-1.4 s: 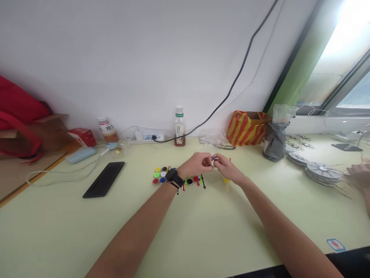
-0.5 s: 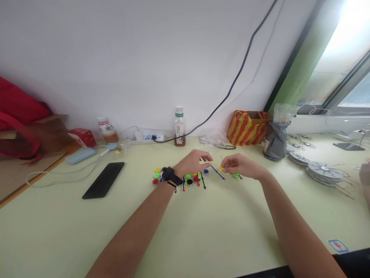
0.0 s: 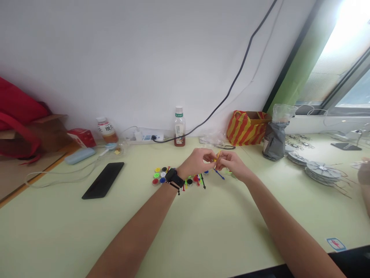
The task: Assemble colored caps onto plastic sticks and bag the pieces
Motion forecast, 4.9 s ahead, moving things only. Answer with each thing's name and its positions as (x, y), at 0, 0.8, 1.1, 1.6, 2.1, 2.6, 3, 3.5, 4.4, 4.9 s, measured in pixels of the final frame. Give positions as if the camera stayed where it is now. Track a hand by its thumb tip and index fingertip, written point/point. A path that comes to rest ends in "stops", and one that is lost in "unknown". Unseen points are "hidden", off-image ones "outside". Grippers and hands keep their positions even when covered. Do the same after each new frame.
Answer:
yellow cap: (216, 161) (210, 171) stops
white plastic stick: hidden hidden (223, 160) (216, 148) (212, 150) (214, 152) (217, 157) (216, 161) (213, 168) (213, 168)
white cap: hidden hidden (227, 163) (221, 151) (211, 152) (212, 156) hidden hidden hidden hidden
left hand: (217, 164)/(217, 162) (212, 174)/(213, 169) (207, 172)/(208, 166) (212, 159)/(211, 156) (216, 155)/(214, 152) (215, 160)/(214, 157) (214, 177)/(211, 174) (213, 180)/(208, 171) (208, 179)/(214, 172) (209, 177)/(213, 167)
right hand: (219, 163)/(218, 163) (227, 160)/(225, 160) (228, 161)/(230, 162) (223, 151)/(224, 154) (217, 152)/(217, 147) (213, 158)/(213, 155) (215, 161)/(214, 159) (213, 172)/(212, 173) (229, 165)/(229, 164) (232, 163)/(230, 163)

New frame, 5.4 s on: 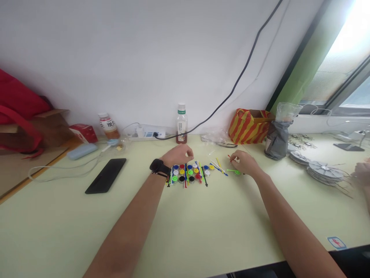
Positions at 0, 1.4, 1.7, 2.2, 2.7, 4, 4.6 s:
red plastic stick: (230, 157) (223, 157) (218, 158) (222, 154) (220, 169) stops
red cap: (234, 161) (223, 155) (218, 156) (217, 167) hidden (214, 171) (214, 171)
black plastic stick: (241, 173) (241, 173) (241, 173) (241, 173) (241, 173) (235, 162) (219, 155)
black cap: hidden hidden hidden hidden (237, 166) (238, 166) (218, 160)
left hand: (194, 159)/(193, 160) (218, 158)/(220, 151) (220, 160)/(221, 157) (220, 176)/(220, 175) (216, 175)/(218, 169) (210, 157)/(210, 157) (219, 163)/(220, 162)
right hand: (234, 162)/(231, 162) (222, 150)/(223, 153) (218, 159)/(218, 159) (222, 155)/(220, 158) (226, 163)/(228, 163) (236, 163)/(239, 166) (218, 160)/(219, 159)

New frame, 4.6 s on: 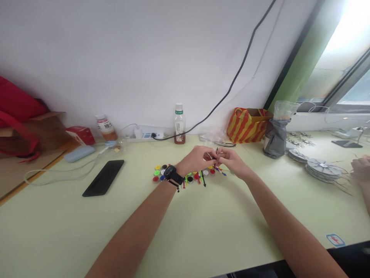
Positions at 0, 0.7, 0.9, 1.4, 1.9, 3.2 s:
black plastic stick: (217, 155) (218, 169) (218, 172) (218, 172) (218, 172) hidden
black cap: (216, 160) (210, 179) (209, 178) (207, 177) (207, 177) hidden
green plastic stick: (228, 169) (228, 169) (228, 169) (229, 165) (220, 156) (218, 163)
green cap: (234, 171) (234, 171) (234, 171) (235, 169) (217, 160) hidden
left hand: (217, 163)/(218, 162) (211, 185)/(212, 183) (211, 182)/(211, 179) (212, 164)/(210, 165) (220, 164)/(222, 161) (218, 177)/(216, 174)
right hand: (216, 160)/(217, 159) (214, 160)/(216, 155) (223, 158)/(225, 159) (238, 171)/(237, 170) (220, 162)/(219, 162) (218, 169)/(217, 166)

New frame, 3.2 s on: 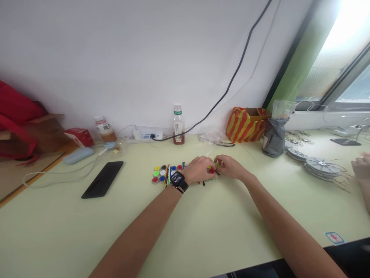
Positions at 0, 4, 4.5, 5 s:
green plastic stick: (217, 163) (219, 171) stops
right hand: (217, 168)/(216, 166) (223, 168)/(227, 173) (224, 172)/(226, 175) (224, 172)/(224, 173)

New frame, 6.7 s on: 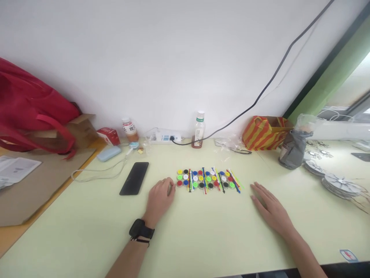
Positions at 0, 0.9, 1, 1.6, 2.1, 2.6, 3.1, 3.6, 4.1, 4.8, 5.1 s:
left hand: (172, 186)/(172, 188) (149, 173)/(156, 176) (139, 171)/(153, 168) (165, 183)/(154, 192) (161, 192)/(153, 197) (159, 193)/(152, 196) (161, 191)/(154, 195) (169, 192)/(162, 196) (200, 205)/(193, 206) (203, 206)/(194, 210) (204, 204)/(194, 208)
right hand: (254, 199)/(251, 185) (273, 177)/(258, 174) (283, 178)/(262, 173) (261, 184)/(271, 194) (257, 192)/(267, 199) (258, 192)/(265, 198) (257, 190)/(264, 196) (244, 181)/(242, 180) (242, 180)/(238, 180) (235, 186)/(234, 187) (237, 187)/(234, 185)

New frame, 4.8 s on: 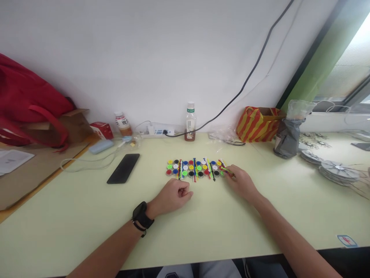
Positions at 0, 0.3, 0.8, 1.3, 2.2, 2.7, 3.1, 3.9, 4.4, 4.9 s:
green plastic stick: (227, 170) (229, 170) (205, 185) (199, 188) (195, 190) (201, 187) (213, 178) (194, 190) (196, 196) (198, 185)
green cap: (223, 174) (223, 173) (201, 190) (199, 193) (199, 192) (200, 191) (199, 191) (200, 191) (201, 190) (197, 185)
left hand: (190, 193)/(179, 196) (190, 190)/(179, 194) (193, 191)/(191, 191) (197, 192)/(196, 183) (199, 195)/(202, 194) (202, 201)/(201, 195) (191, 180)/(192, 175) (191, 179)/(192, 176) (198, 189)/(202, 183) (196, 185)/(197, 180)
right hand: (225, 174)/(225, 176) (225, 174)/(223, 173) (204, 189)/(208, 193) (207, 189)/(197, 189) (202, 191)/(204, 192) (205, 188)/(205, 188) (212, 183)/(219, 199) (205, 192)/(202, 194) (207, 189)/(204, 187) (208, 190)/(202, 175)

